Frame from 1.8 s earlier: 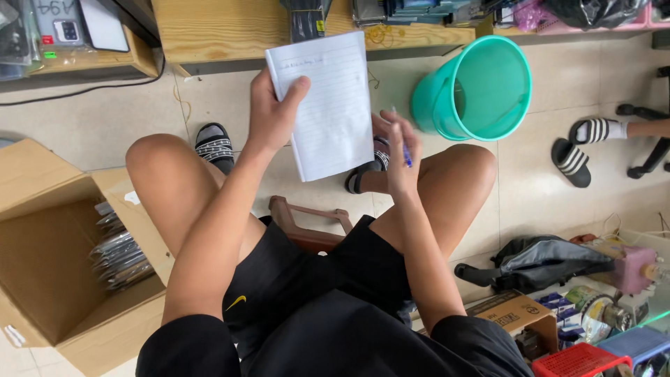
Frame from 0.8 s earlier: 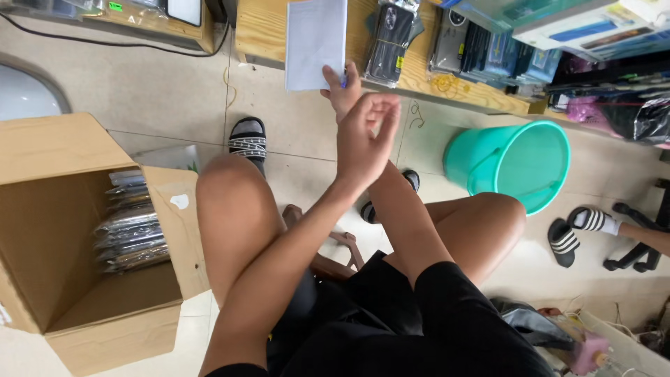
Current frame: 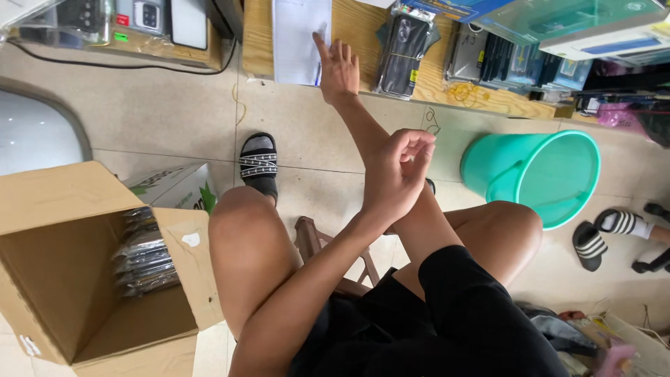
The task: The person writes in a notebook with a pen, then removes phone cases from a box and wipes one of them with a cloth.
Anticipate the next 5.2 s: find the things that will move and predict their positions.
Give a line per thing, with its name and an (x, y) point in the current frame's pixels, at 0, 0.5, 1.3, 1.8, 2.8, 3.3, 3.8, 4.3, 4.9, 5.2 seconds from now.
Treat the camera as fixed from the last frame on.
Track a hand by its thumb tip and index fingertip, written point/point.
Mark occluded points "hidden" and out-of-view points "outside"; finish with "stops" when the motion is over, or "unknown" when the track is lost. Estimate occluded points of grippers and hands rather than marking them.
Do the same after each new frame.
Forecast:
blue and white pen: (321, 58) (335, 63) stops
banded bundle of black phone cases: (403, 52) (404, 50) (405, 89) (484, 205) (641, 309) outside outside outside (394, 254) (393, 237)
open cardboard box: (105, 278) (105, 278) (105, 278) (105, 281) outside outside (372, 353) (391, 322) (397, 312) (398, 305)
left hand: (429, 148)/(432, 140) (437, 161)/(438, 158) (427, 200)/(427, 186) (222, 249)/(179, 242) outside outside outside outside outside/(419, 367) (418, 376)/(421, 366)
right hand: (339, 76)/(316, 33) (384, 73)/(420, 73) (405, 100)/(421, 102) (483, 236)/(504, 209) (615, 357)/(613, 302) outside outside outside (381, 272)/(395, 262) (382, 270)/(390, 254)

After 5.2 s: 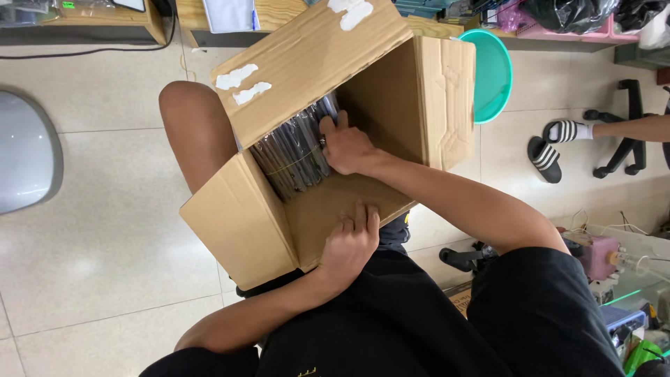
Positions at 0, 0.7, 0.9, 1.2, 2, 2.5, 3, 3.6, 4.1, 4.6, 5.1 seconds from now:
banded bundle of black phone cases: (325, 117) (343, 125) (356, 121) (371, 114) outside (157, 98) (180, 182) (149, 172) hidden hidden hidden
open cardboard box: (330, 147) (322, 147) (329, 136) (324, 145) (277, 70) (81, 139) (123, 200) (82, 190) stops
left hand: (369, 219)/(369, 208) (367, 226)/(374, 208) (359, 225)/(359, 220) (280, 207)/(222, 180) (127, 167)/(134, 201) unknown
right hand: (323, 148)/(328, 136) (401, 143)/(418, 120) (405, 140)/(418, 157) (412, 146)/(411, 144) (520, 61)/(546, 123) (226, 111)/(216, 89) (206, 181)/(203, 180) (334, 123)/(327, 105) (373, 20)/(380, 10) (354, 6)/outside outside

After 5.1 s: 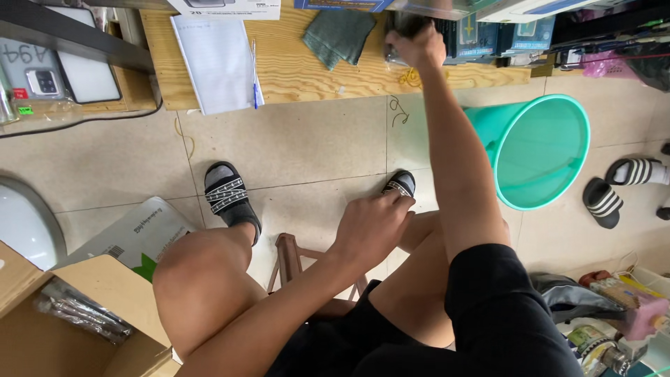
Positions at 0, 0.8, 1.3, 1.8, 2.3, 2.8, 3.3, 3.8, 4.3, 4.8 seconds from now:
bundle of wrapped gray phone cases with round camera rings: (408, 31) (378, 171) (388, 231) (378, 192) (364, 191) (375, 194) (374, 191) (380, 197) (386, 263) (359, 232)
thin yellow rubber band: hidden hidden (390, 229) (380, 208) (362, 197) (378, 202) (385, 204) (421, 174) (455, 167) (437, 175)
left hand: (406, 209)/(403, 211) (409, 196)/(392, 160) (411, 251)/(402, 225) (394, 220)/(380, 172) (381, 220)/(365, 168) (389, 222)/(374, 179) (384, 210)/(374, 188) (385, 204)/(376, 184) (392, 263)/(395, 244) (367, 247)/(358, 200)
right hand: (388, 41)/(418, 34) (386, 231)/(401, 167) (407, 232)/(410, 234) (417, 218)/(417, 217) (400, 193)/(408, 196) (410, 209)/(418, 218) (403, 207)/(408, 213) (431, 192)/(438, 183) (458, 162)/(463, 159) (444, 159)/(446, 162)

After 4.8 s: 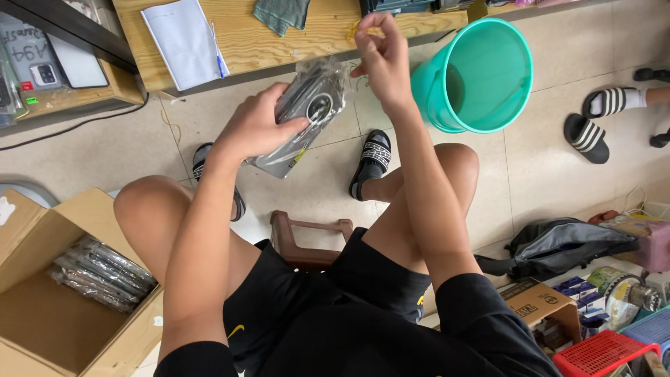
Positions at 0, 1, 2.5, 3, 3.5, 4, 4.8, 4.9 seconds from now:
bundle of wrapped gray phone cases with round camera rings: (301, 117) (303, 144) (299, 120) (282, 105) (279, 91) (289, 105) (261, 71) (260, 66)
thin yellow rubber band: (356, 54) hidden (351, 69) (346, 80) (344, 69) (342, 60) (359, 73) (366, 46)
left hand: (308, 125)/(299, 96) (308, 149)/(314, 111) (303, 122)/(301, 81) (284, 100)/(281, 65) (279, 85)/(265, 51) (290, 104)/(286, 63) (253, 62)/(246, 54) (252, 58)/(245, 52)
right hand: (356, 37)/(359, 39) (390, 39)/(388, 35) (356, 59)/(346, 51) (354, 76)/(349, 73) (351, 85)/(338, 78) (350, 56)/(342, 58) (363, 70)/(356, 68) (367, 54)/(363, 48)

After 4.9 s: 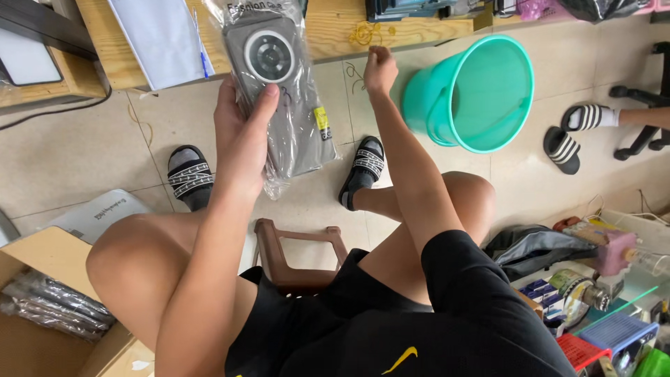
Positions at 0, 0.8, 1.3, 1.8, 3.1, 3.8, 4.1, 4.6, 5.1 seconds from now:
bundle of wrapped gray phone cases with round camera rings: (280, 92) (303, 88) (360, 81) (399, 76) (393, 62) (394, 58) (398, 60) (363, 74) (352, 68)
left hand: (273, 86)/(260, 72) (306, 90)/(265, 55) (326, 104)/(325, 74) (276, 73)/(275, 44) (333, 120)/(336, 106) (322, 111)/(319, 96) (326, 109)/(314, 82) (327, 102)/(327, 68) (310, 97)/(311, 65)
right hand: (373, 56)/(369, 48) (353, 67)/(323, 76) (384, 109)/(371, 96) (413, 98)/(385, 84) (408, 80)/(401, 63) (402, 83)/(400, 57) (408, 82)/(407, 54) (381, 98)/(365, 79) (384, 96)/(376, 76)

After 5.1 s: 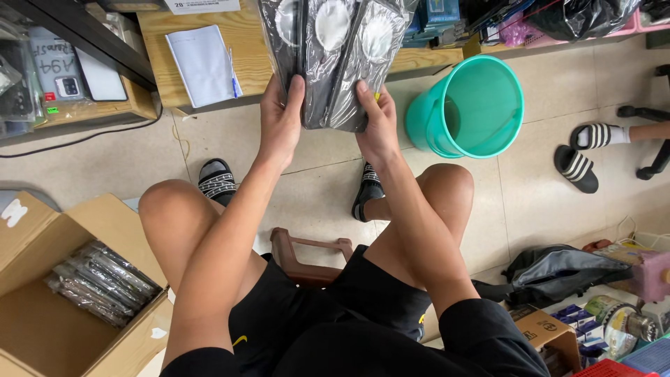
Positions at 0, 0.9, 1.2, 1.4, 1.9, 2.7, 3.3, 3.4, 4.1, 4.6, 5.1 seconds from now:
bundle of wrapped gray phone cases with round camera rings: (333, 61) (330, 60) (331, 65) (320, 68) (302, 69) (266, 92) (265, 158) (259, 156) stops
gray-green cloth: (316, 32) (316, 32) (316, 32) (316, 32) (316, 32) (316, 32) (316, 32) (316, 32) (199, 5) (210, 15) (315, 135)
left hand: (298, 77)/(301, 59) (291, 73)/(294, 61) (309, 81)/(294, 59) (309, 83)/(292, 65) (285, 76)/(289, 73) (280, 75)/(272, 81) (346, 129)/(331, 109) (346, 130)/(339, 115) (325, 110)/(328, 107) (319, 98)/(324, 93) (331, 97)/(340, 120)
right hand: (361, 84)/(356, 73) (363, 82)/(357, 73) (355, 89)/(357, 74) (349, 95)/(346, 82) (325, 93)/(324, 79) (301, 117)/(312, 83) (273, 168)/(287, 162) (267, 171)/(280, 163) (279, 52)/(290, 42) (299, 52)/(312, 59) (337, 139)/(333, 134)

